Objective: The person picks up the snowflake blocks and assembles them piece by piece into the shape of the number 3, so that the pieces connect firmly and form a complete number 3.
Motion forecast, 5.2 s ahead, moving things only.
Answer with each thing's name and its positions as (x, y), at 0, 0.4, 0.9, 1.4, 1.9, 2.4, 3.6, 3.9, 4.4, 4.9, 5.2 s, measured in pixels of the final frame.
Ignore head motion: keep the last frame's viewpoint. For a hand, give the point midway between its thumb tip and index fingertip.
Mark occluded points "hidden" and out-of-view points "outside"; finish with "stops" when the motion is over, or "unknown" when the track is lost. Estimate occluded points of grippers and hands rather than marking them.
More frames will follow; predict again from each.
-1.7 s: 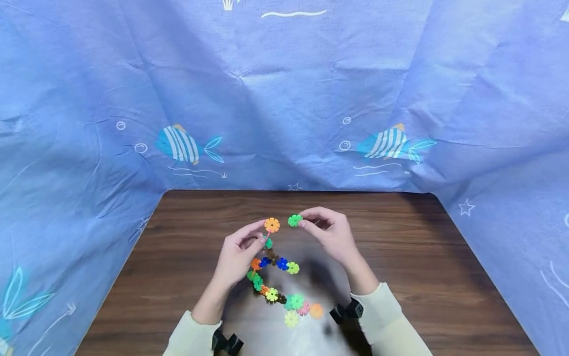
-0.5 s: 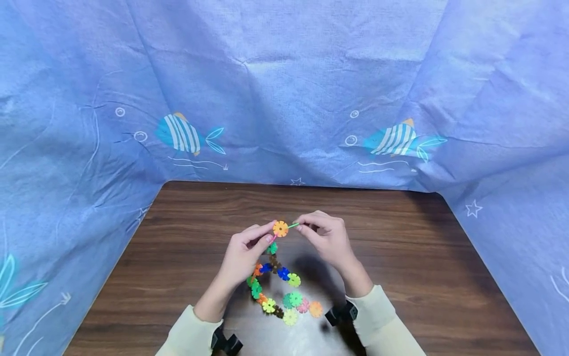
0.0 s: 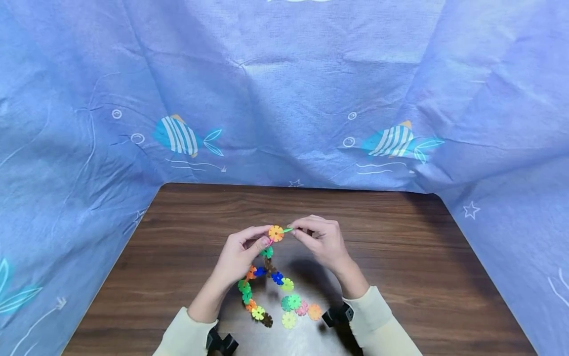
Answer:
multicolored snowflake block assembly: (269, 266) (264, 266) (257, 257) (256, 255) (257, 256) (261, 258) (271, 273) (274, 272) (267, 266) (250, 254) (249, 255)
bright green snowflake block: (288, 230) (278, 230) (261, 216) (259, 214) (261, 215) (266, 219) (280, 234) (278, 232) (268, 227) (247, 214) (245, 214)
orange snowflake block: (314, 311) (314, 311) (314, 311) (314, 307) (299, 252) (295, 223) (289, 227) (286, 227) (276, 221) (253, 207) (251, 206)
left hand: (270, 235) (264, 234) (246, 224) (245, 223) (247, 223) (253, 226) (267, 237) (268, 237) (257, 231) (237, 220) (234, 217)
right hand: (290, 232) (293, 232) (314, 287) (315, 311) (302, 255) (301, 223) (293, 227) (291, 227) (295, 227) (296, 289) (292, 301)

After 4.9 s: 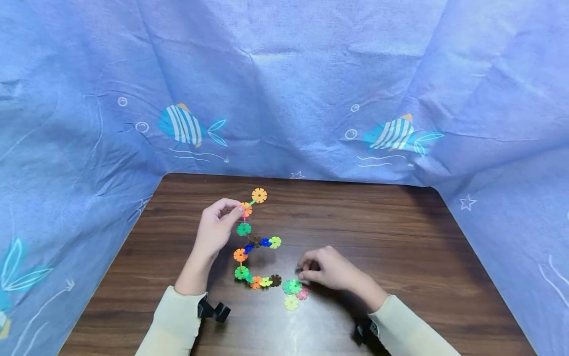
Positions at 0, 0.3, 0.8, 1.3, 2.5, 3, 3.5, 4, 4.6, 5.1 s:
multicolored snowflake block assembly: (255, 241) (254, 242) (257, 241) (263, 247) (271, 255) (273, 256) (272, 261) (273, 264) (267, 257) (258, 242)
bright green snowflake block: (252, 203) (250, 202) (252, 203) (260, 209) (271, 215) (272, 214) (271, 220) (271, 221) (263, 216) (249, 202)
orange snowflake block: (259, 195) (257, 194) (259, 195) (267, 201) (280, 208) (280, 207) (279, 212) (279, 214) (271, 209) (256, 194)
bright green snowflake block: (295, 286) (294, 285) (299, 250) (293, 210) (293, 209) (293, 209) (291, 212) (291, 213) (284, 209) (269, 193)
red snowflake block: (302, 293) (302, 293) (302, 293) (302, 293) (302, 293) (302, 293) (302, 293) (302, 293) (302, 293) (305, 269)
left hand: (242, 209) (239, 206) (243, 203) (253, 209) (267, 215) (270, 213) (269, 217) (270, 218) (260, 212) (246, 201)
right hand: (299, 276) (294, 288) (300, 255) (297, 213) (294, 211) (294, 213) (291, 215) (290, 217) (296, 216) (303, 267)

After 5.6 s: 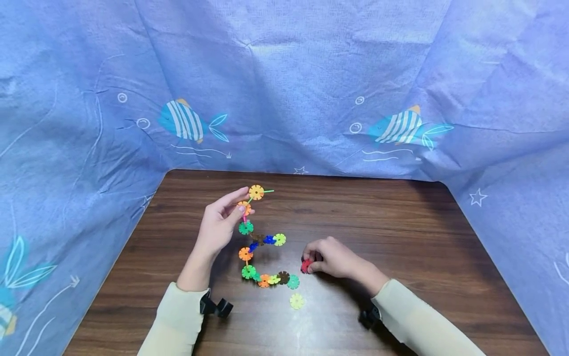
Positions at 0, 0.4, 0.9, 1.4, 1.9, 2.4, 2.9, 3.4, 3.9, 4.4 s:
multicolored snowflake block assembly: (258, 239) (261, 242) (269, 244) (268, 248) (271, 253) (271, 256) (276, 257) (274, 247) (268, 248) (260, 242)
bright green snowflake block: (250, 200) (255, 203) (266, 207) (267, 211) (269, 214) (268, 216) (270, 214) (274, 207) (267, 205) (256, 202)
orange snowflake block: (256, 192) (262, 195) (273, 200) (275, 204) (275, 206) (274, 209) (276, 207) (281, 201) (275, 199) (264, 195)
bright green snowflake block: (269, 191) (274, 195) (286, 200) (287, 204) (287, 206) (285, 209) (287, 208) (292, 203) (287, 200) (274, 197)
red snowflake block: (306, 266) (303, 217) (299, 201) (299, 203) (298, 204) (297, 208) (299, 206) (304, 203) (296, 199) (284, 198)
left hand: (245, 198) (251, 201) (261, 205) (264, 209) (265, 213) (265, 215) (266, 212) (271, 218) (264, 215) (253, 209)
right hand: (308, 269) (305, 219) (302, 202) (302, 202) (300, 204) (297, 207) (298, 206) (303, 201) (303, 207) (301, 268)

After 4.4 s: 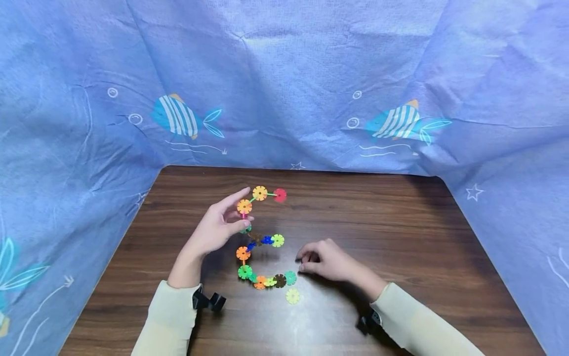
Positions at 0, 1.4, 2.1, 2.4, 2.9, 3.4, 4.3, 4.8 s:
multicolored snowflake block assembly: (256, 240) (267, 242) (267, 256) (263, 264) (266, 255) (272, 259) (276, 262) (261, 253)
bright green snowflake block: (252, 200) (263, 202) hidden hidden hidden hidden hidden hidden
orange snowflake block: (260, 193) (271, 196) (265, 204) (259, 220) (254, 211) (259, 217) (262, 220) (236, 207)
bright green snowflake block: (270, 195) (282, 197) (277, 206) (269, 217) (261, 205) (267, 210) (269, 213) hidden
red snowflake block: (280, 196) (291, 197) (285, 202) (275, 209) (268, 200) (274, 203) (276, 204) (256, 196)
teal green snowflake block: (290, 278) (297, 204) (290, 205) (280, 212) (282, 204) (283, 206) (285, 208) (267, 200)
left hand: (249, 207) (262, 213) (274, 198) (275, 209) (265, 197) (272, 201) (275, 202) (257, 198)
right hand: (298, 265) (300, 204) (290, 205) (282, 211) (287, 207) (287, 208) (288, 210) (294, 217)

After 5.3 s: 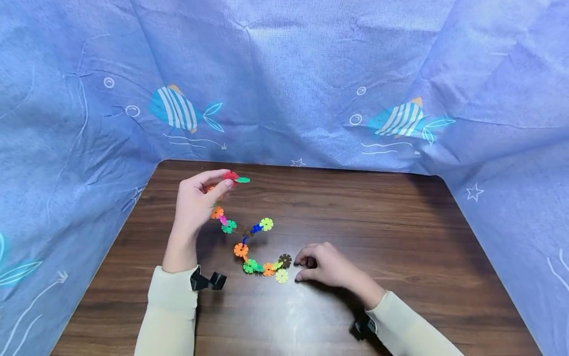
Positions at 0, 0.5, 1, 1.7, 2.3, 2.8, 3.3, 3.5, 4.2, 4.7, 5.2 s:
multicolored snowflake block assembly: (245, 233) (238, 232) (248, 235) (284, 248) (286, 253) (289, 256) (282, 253) (283, 251) (283, 242) (285, 237) (288, 233)
bright green snowflake block: hidden hidden hidden (254, 220) (258, 224) (262, 227) (259, 222) (259, 219) (260, 208) (264, 204) (272, 200)
orange snowflake block: (211, 190) (211, 196) (219, 199) (257, 211) (262, 218) (265, 220) (263, 216) (264, 205) (262, 196) (264, 193) (270, 189)
bright green snowflake block: hidden hidden hidden (263, 204) (270, 211) (272, 215) (274, 206) (275, 203) (272, 189) (273, 186) (278, 186)
red snowflake block: (230, 177) (221, 177) (230, 181) (269, 195) (277, 202) (280, 205) (279, 201) (285, 197) (279, 183) stops
teal green snowflake block: (243, 180) (233, 179) (241, 181) (281, 196) (288, 204) (291, 206) (288, 205) (295, 201) (288, 187) stops
yellow-green snowflake block: (282, 276) (280, 283) (291, 270) (325, 193) (321, 201) (323, 200) (315, 198) (321, 195) (312, 177) (318, 171) (312, 178)
left hand: (229, 177) (218, 176) (226, 178) (267, 193) (275, 199) (279, 204) (275, 200) (265, 206) (263, 206) (265, 203) (268, 200)
right hand: (295, 273) (284, 278) (296, 264) (306, 204) (301, 204) (302, 205) (300, 205) (307, 201) (299, 212) (279, 237) (284, 234)

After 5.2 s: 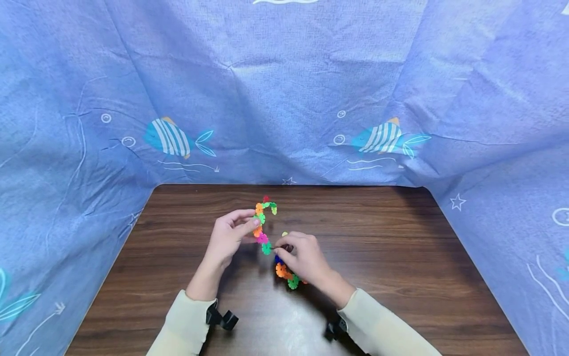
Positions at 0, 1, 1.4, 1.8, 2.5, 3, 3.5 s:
multicolored snowflake block assembly: (276, 250) (282, 249) (282, 247) (290, 238) (294, 236) (303, 242) (305, 248)
bright green snowflake block: (260, 219) (267, 214) (273, 207) (280, 206) (294, 195) (300, 205) (307, 215)
orange snowflake block: (259, 209) (264, 204) (268, 198) (272, 197) (286, 189) (293, 200) (301, 212)
bright green snowflake block: (266, 205) hidden hidden (266, 201) (277, 190) (284, 202) (293, 212)
red snowflake block: (267, 200) (266, 197) (265, 195) (263, 197) (268, 193) (276, 204) (286, 214)
teal green snowflake block: (272, 205) (269, 205) (268, 204) (267, 203) (266, 201) (271, 211) (282, 218)
yellow-green snowflake block: (274, 210) hidden hidden hidden (263, 210) (268, 220) (278, 222)
left hand: (257, 219) (263, 212) (271, 208) (276, 207) (267, 221) (270, 234) (278, 234)
right hand: (273, 251) (280, 247) (282, 240) (285, 228) (303, 218) (312, 226) (316, 234)

